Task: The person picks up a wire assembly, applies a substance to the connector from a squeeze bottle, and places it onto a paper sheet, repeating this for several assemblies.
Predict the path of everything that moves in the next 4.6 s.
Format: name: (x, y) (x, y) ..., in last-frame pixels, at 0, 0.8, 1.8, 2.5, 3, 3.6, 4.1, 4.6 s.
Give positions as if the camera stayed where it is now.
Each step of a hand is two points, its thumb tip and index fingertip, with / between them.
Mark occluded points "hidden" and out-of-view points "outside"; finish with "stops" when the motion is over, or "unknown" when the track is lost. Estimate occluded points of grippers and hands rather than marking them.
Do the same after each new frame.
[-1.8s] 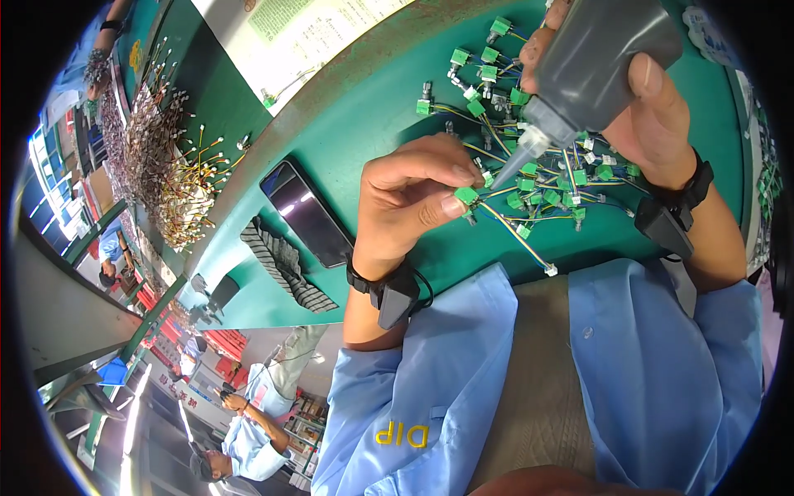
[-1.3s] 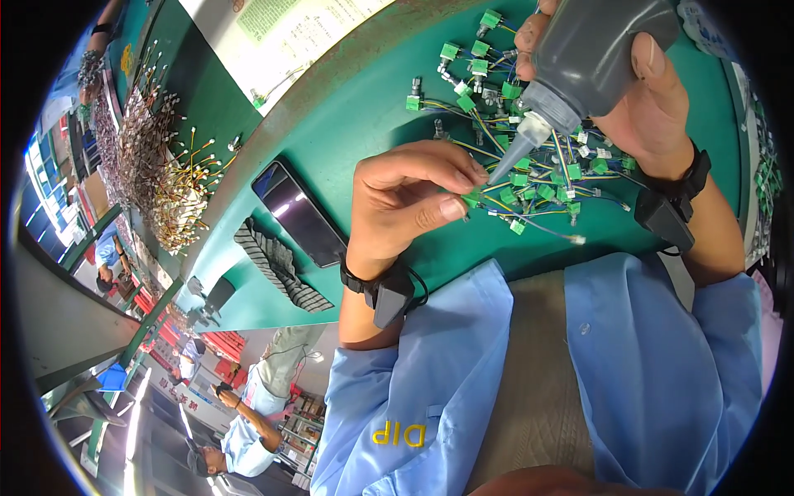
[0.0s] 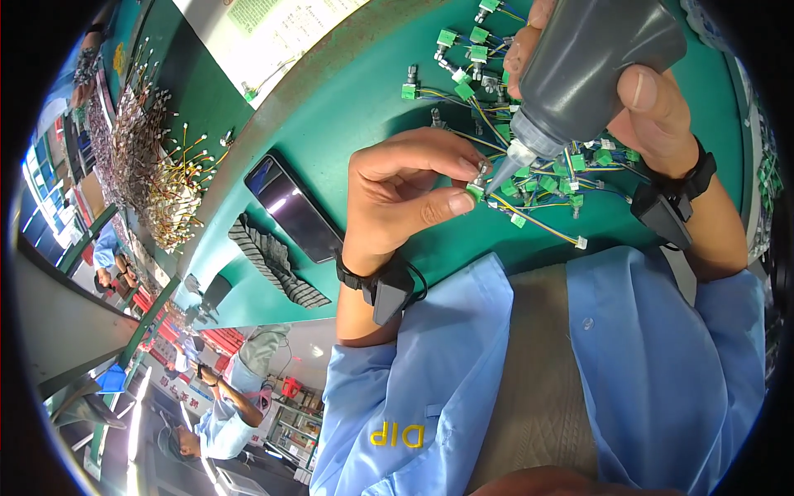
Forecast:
dark gray squeeze bottle: (586, 64) (588, 62) (592, 64) (627, 20) (615, 13) (608, 16) (601, 10) (607, 12)
wire assembly with green connector: (512, 210) (510, 214) (510, 219) (226, 121) (260, 54) (260, 60) (253, 64) (253, 64)
wire assembly with green connector: (463, 135) (463, 135) (463, 135) (463, 135) (463, 135) (463, 135) (463, 135) (380, 190)
left hand: (469, 207)/(469, 173) (467, 199)/(461, 183) (471, 210)/(456, 189) (189, 159)/(182, 132) (231, 74)/(228, 62) (236, 77)/(232, 69) (382, 133)/(382, 101) (381, 202)/(376, 181)
right hand: (607, 49)/(528, 6) (628, 78)/(546, 1) (662, 67)/(565, 4) (685, 12)/outside (671, 4)/outside (668, 3)/outside (664, 1)/outside (672, 2)/outside

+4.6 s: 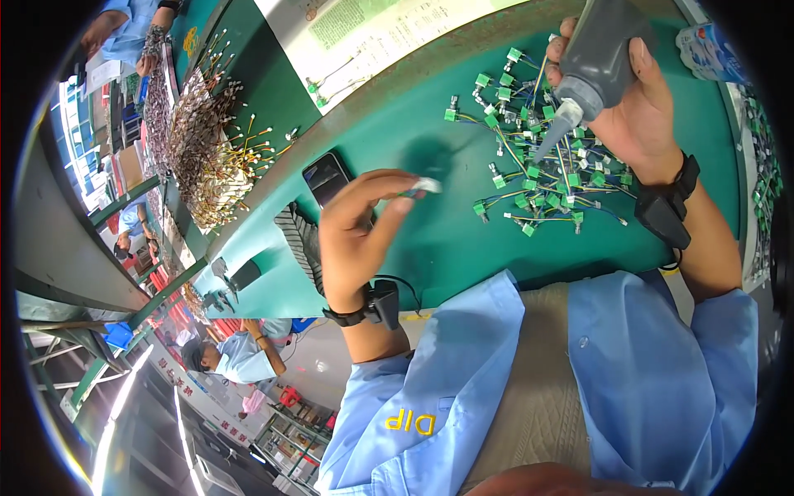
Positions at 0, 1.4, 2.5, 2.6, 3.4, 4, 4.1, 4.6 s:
dark gray squeeze bottle: (595, 60) (570, 114) (573, 111) (574, 111) (579, 109) hidden hidden hidden
wire assembly with green connector: (419, 188) (500, 224) stops
left hand: (418, 201)/(417, 183) (480, 203)/(489, 187) (474, 206)/(482, 192) (473, 207)/(481, 192) (475, 211)/(475, 191) stops
right hand: (644, 42)/(568, 19) (576, 151)/(553, 78) (598, 158)/(576, 85) (600, 161)/(581, 88) (593, 142)/(575, 77) unknown

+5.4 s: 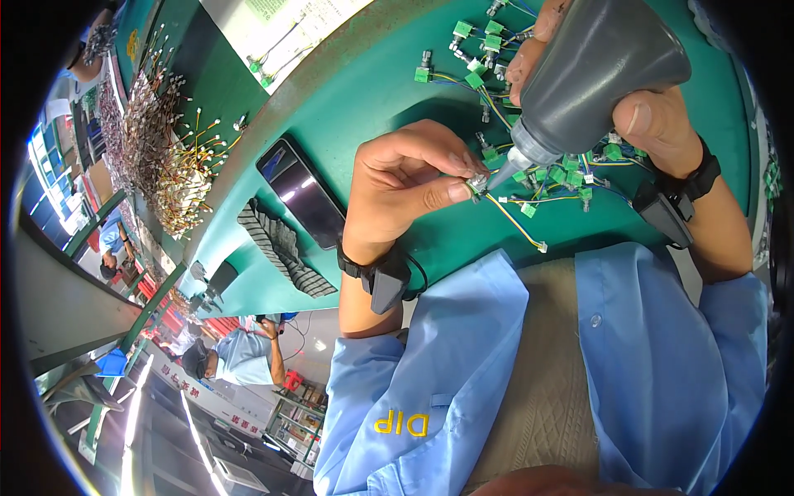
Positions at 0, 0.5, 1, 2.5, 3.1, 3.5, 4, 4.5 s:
dark gray squeeze bottle: hidden (582, 66) (622, 24) (624, 15) (614, 23) (611, 56) (598, 64) (593, 70)
wire assembly with green connector: (501, 208) (495, 209) (221, 70) (258, 35) stops
wire assembly with green connector: (444, 77) (444, 77) (444, 77) (436, 77) (503, 176) (524, 176) (531, 182) (520, 207)
left hand: (469, 195)/(454, 170) (458, 194)/(447, 176) (197, 96)/(198, 79) (415, 93)/(422, 64) (462, 176)/(470, 155) (479, 174)/(495, 154) (482, 181)/(495, 143) (481, 186)/(485, 145)

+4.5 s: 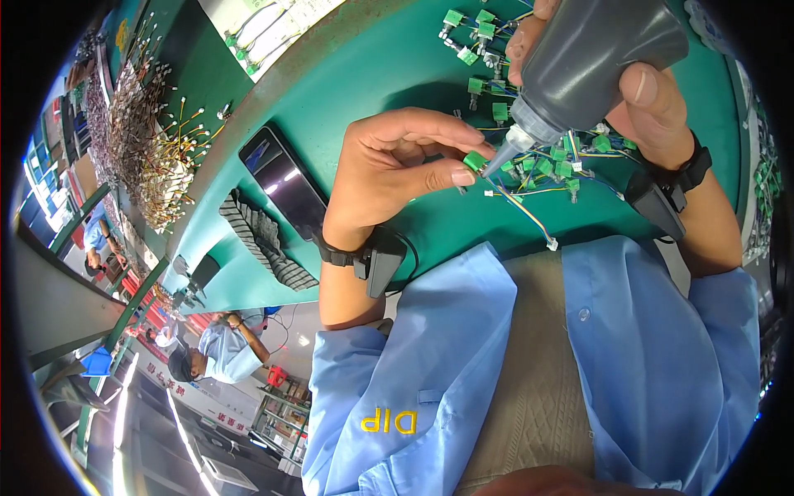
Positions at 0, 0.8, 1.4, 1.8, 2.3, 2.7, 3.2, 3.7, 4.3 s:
left hand: (467, 175)/(473, 134) (465, 176)/(470, 135) (466, 180)/(472, 133) (464, 178)/(472, 130) (465, 183)/(470, 133) (464, 181)/(471, 136) (466, 184)/(471, 142) (464, 188)/(460, 139) (455, 197)/(449, 162)

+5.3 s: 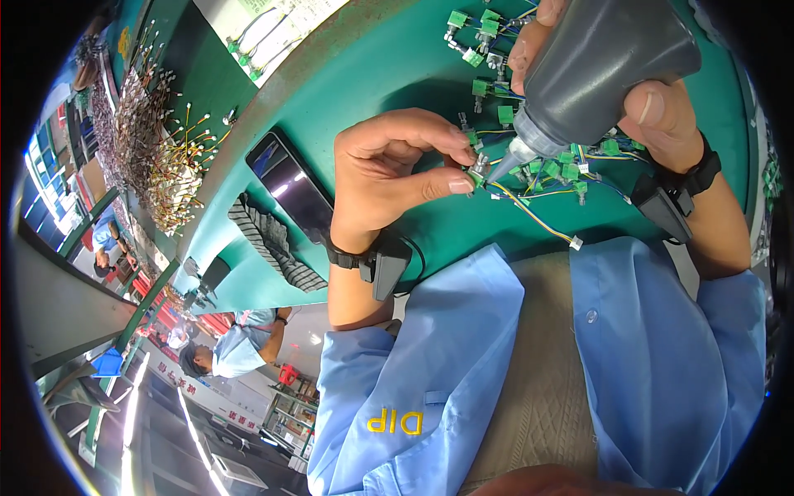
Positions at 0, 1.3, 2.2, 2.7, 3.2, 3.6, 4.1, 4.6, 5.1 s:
dark gray squeeze bottle: (593, 69) (593, 69) (630, 4) outside outside outside outside outside outside
wire assembly with green connector: (516, 202) (513, 203) (207, 48) (241, 16) (238, 21) (229, 25) stops
wire assembly with green connector: hidden hidden (487, 132) (487, 132) (487, 132) (487, 132) (473, 136) (460, 139) (401, 144)
left hand: (464, 186)/(458, 140) (468, 187)/(456, 145) (191, 73)/(189, 56) (223, 37)/(221, 31) (209, 44)/(210, 34) (362, 104)/(359, 68) (467, 165)/(477, 137) (392, 136)/(400, 121) (345, 117)/(352, 104)
right hand: (689, 64)/outside (686, 42)/outside unknown

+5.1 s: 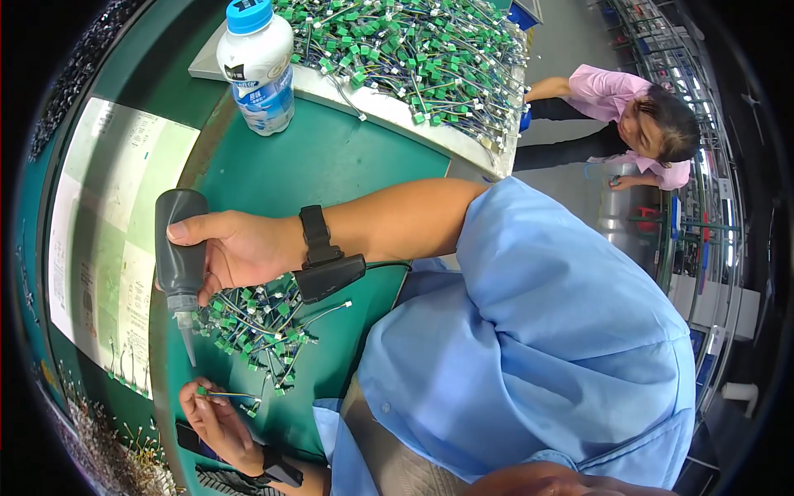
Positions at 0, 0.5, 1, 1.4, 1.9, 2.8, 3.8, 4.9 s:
dark gray squeeze bottle: (181, 252) (183, 249) (182, 252) (183, 253) (183, 256) (182, 270) (195, 319) (216, 299)
wire assembly with green connector: (221, 394) (227, 398) (237, 392) (236, 390) (234, 392) (234, 395) (249, 395) (248, 396)
left hand: (193, 397)/(191, 387) (215, 402)/(202, 388) (227, 395)/(212, 381) (226, 393)/(211, 380) (227, 394)/(213, 384) (230, 396)/(217, 387) (245, 389)/(232, 374) (250, 394)/(235, 380)
right hand: (175, 226)/(168, 256) (179, 220)/(166, 255) (178, 221)/(166, 256) (178, 222)/(166, 256) (179, 225)/(166, 259) (180, 236)/(168, 273) (171, 318)/(165, 281) (223, 313)/(200, 272)

